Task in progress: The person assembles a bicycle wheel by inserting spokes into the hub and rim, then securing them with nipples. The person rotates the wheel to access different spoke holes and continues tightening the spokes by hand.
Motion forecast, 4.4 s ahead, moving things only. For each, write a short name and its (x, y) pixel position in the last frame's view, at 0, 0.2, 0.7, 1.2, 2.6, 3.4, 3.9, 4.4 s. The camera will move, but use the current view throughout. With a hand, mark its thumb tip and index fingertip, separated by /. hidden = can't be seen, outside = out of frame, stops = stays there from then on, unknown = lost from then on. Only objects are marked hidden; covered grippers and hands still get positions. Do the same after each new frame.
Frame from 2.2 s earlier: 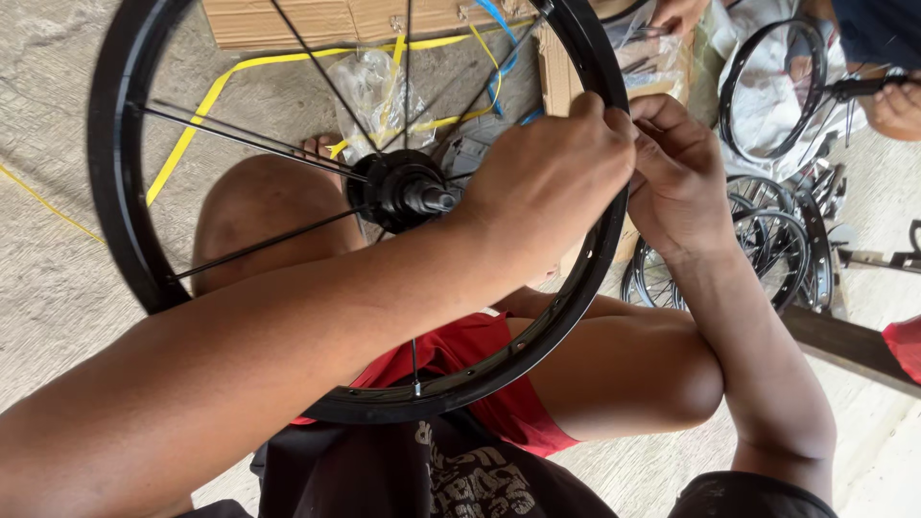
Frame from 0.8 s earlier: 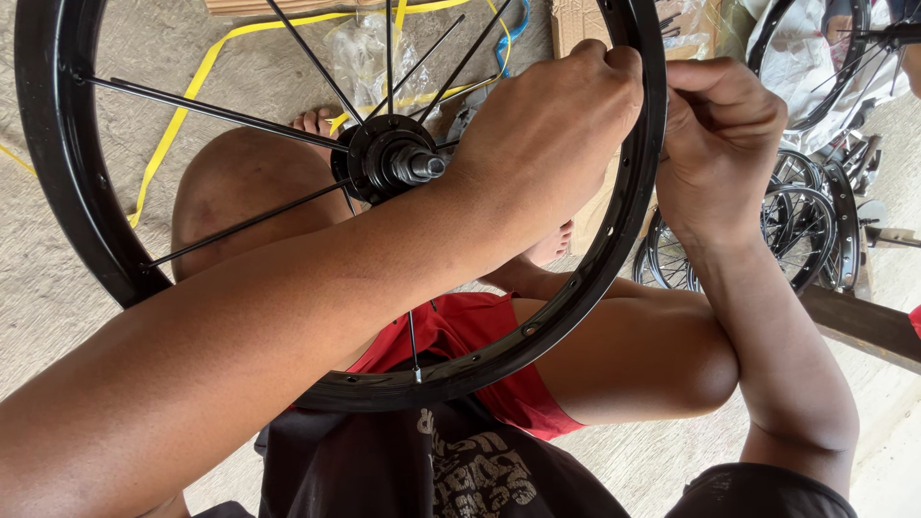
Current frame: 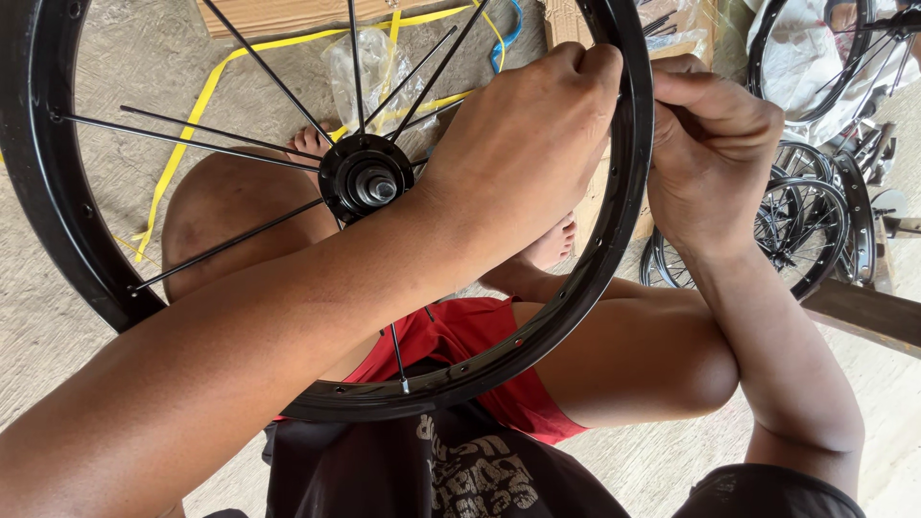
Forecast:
black spoked bicycle wheel: (360, 176) (353, 178) (344, 174) (348, 175) (333, 175) (327, 174) (324, 174) (332, 176)
left hand: (590, 115)/(587, 64) (578, 117)/(581, 65) (580, 113)/(581, 76) (589, 129)/(578, 92) (555, 124)/(562, 96) (520, 140)/(529, 107) (518, 139)/(526, 105) (521, 151)/(518, 122)
right hand: (637, 106)/(640, 80) (629, 116)/(629, 91) (615, 118)/(617, 96) (614, 122)/(616, 96) (596, 123)/(604, 93) (576, 147)/(570, 107) stops

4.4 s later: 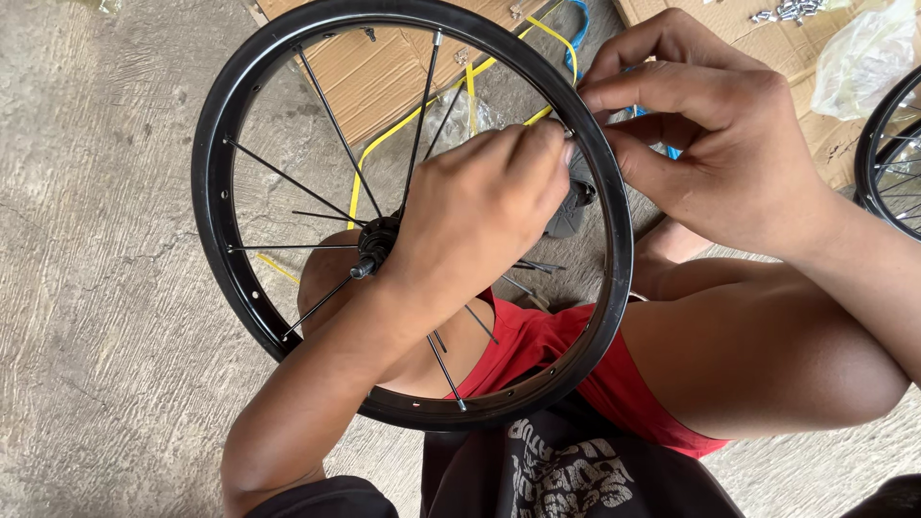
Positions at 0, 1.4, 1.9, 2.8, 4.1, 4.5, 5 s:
black spoked bicycle wheel: (399, 230) (402, 231) (400, 231) (405, 232) (415, 230) (434, 223) (470, 216)
left hand: (562, 157)/(548, 134) (547, 159)/(552, 129) (568, 148)/(561, 118) (575, 154)/(568, 125) (590, 155)/(577, 122) (579, 128)/(572, 97) (465, 223)/(420, 188)
right hand: (608, 140)/(581, 106) (611, 139)/(587, 109) (616, 137)/(589, 107) (622, 135)/(599, 101) (632, 129)/(618, 92) (658, 125)/(640, 90) (682, 107)/(676, 97)

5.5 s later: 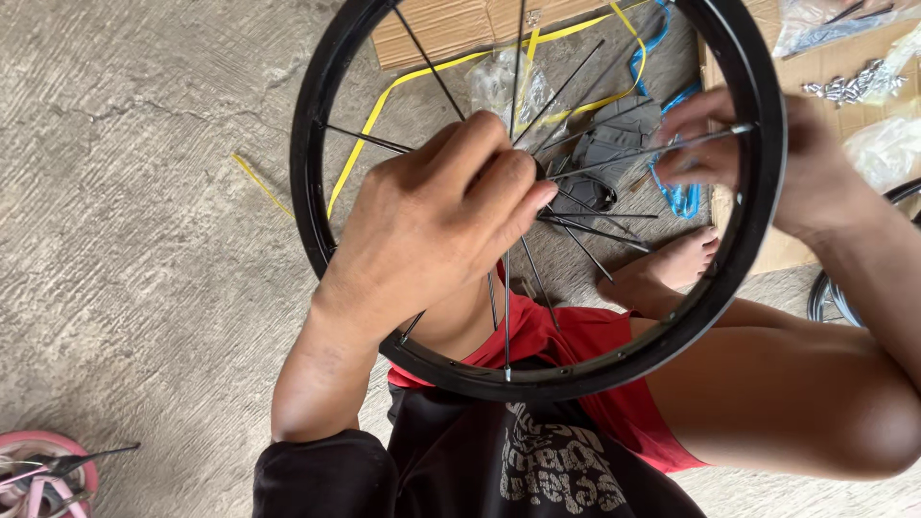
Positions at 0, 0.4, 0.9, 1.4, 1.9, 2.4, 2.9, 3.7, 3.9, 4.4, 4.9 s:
black spoked bicycle wheel: (525, 181) (532, 181) (527, 182) (512, 184) (524, 198) (524, 205) (554, 207) (549, 210) (543, 210) (501, 208) (512, 215)
left hand: (549, 188)/(504, 176) (547, 197)/(502, 190) (539, 197)/(497, 191) (535, 195)/(519, 182) (671, 233)/(694, 201) (628, 314)/(631, 308) (686, 363)/(657, 367) (669, 353)/(647, 368) (662, 347)/(643, 364) (677, 296)/(644, 269) (702, 286)/(675, 268)
right hand: (704, 142)/(683, 119) (612, 191)/(596, 162) (548, 213)/(539, 188) (627, 212)/(601, 203) (717, 244)/(685, 221) (741, 239)/(701, 193) (623, 251)/(594, 207) (586, 277)/(590, 248) (586, 275)/(586, 256) (625, 261)/(584, 242) (619, 224)/(614, 238)

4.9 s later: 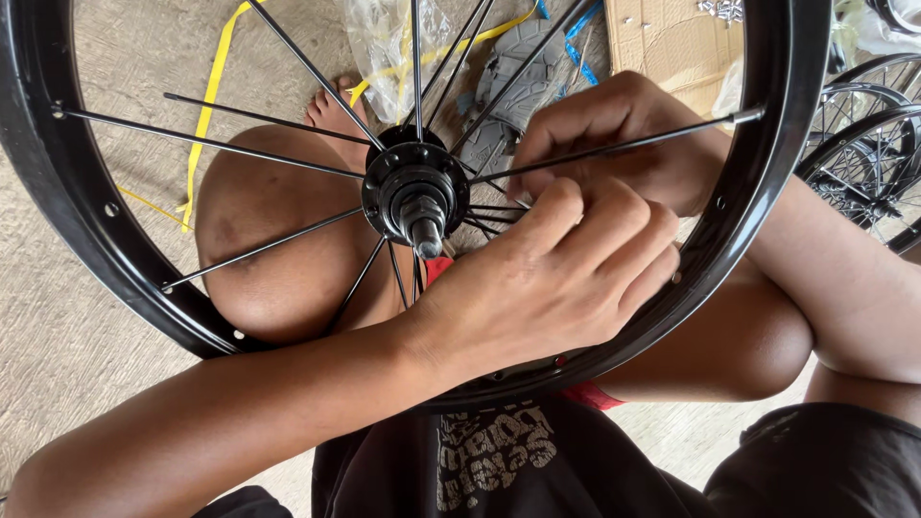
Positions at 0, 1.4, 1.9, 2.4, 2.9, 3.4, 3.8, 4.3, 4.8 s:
black spoked bicycle wheel: (414, 181) (262, 208) (251, 230) (288, 206) (348, 154) (416, 128) (436, 116) (399, 137) (399, 143)
left hand: (622, 243)/(595, 227) (532, 340)/(505, 266) (508, 340)/(465, 266) (585, 318)/(547, 236) (681, 278)/(633, 177) (779, 288)/(708, 138) (799, 303)/(731, 136) (709, 251)/(679, 164) (687, 212)/(687, 151)

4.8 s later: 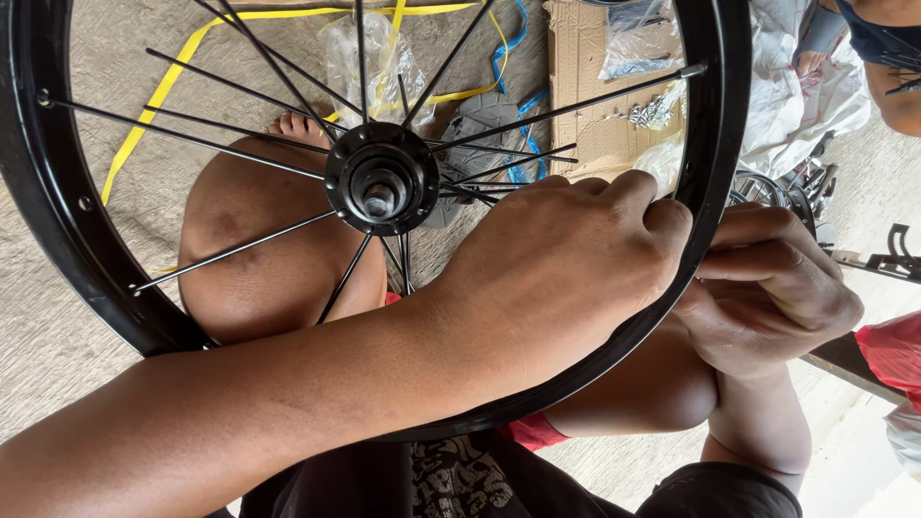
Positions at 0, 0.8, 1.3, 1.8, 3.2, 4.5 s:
black spoked bicycle wheel: (381, 177) (377, 177) (372, 178) (434, 154) (369, 176) (367, 174)
left hand: (631, 266)/(633, 217) (633, 269)/(632, 234) (634, 269)/(644, 226) (656, 245)/(653, 209) (615, 259)/(606, 232) (617, 255)/(624, 217)
right hand: (649, 271)/(694, 255) (655, 275)/(692, 239) (650, 273)/(687, 236) (673, 244)/(701, 218) (641, 265)/(677, 237) (639, 262)/(672, 236)

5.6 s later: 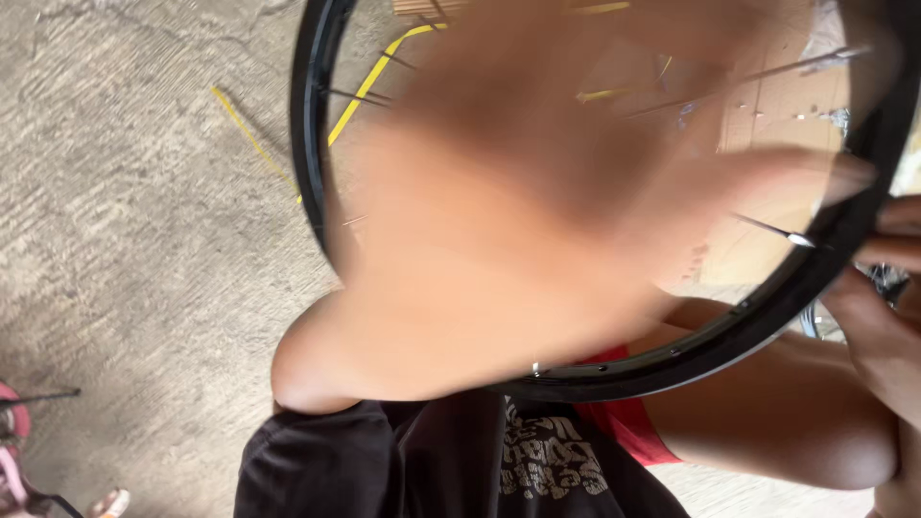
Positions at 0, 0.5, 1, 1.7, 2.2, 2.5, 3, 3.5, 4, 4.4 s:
black spoked bicycle wheel: (583, 129) (573, 151) (571, 153) (579, 159) (568, 165) (551, 166) (557, 169) (554, 182) (559, 192) (559, 192)
left hand: (811, 186)/outside (568, 143)/(522, 133) (567, 135)/(532, 126) (601, 142)/(578, 124) (593, 150)/(578, 129) (581, 155)/(560, 144) (576, 154)/(548, 150) (571, 174)/(536, 174) (644, 269)/(622, 248) (631, 267)/(592, 267)
right hand: (807, 272)/(823, 248) (787, 222)/(782, 203) (615, 252)/(608, 213) (605, 279)/(582, 184) (614, 261)/(580, 186) (598, 215)/(560, 171) (577, 233)/(562, 147) (604, 279)/(620, 254) (633, 307)/(644, 285) (638, 301)/(640, 279)

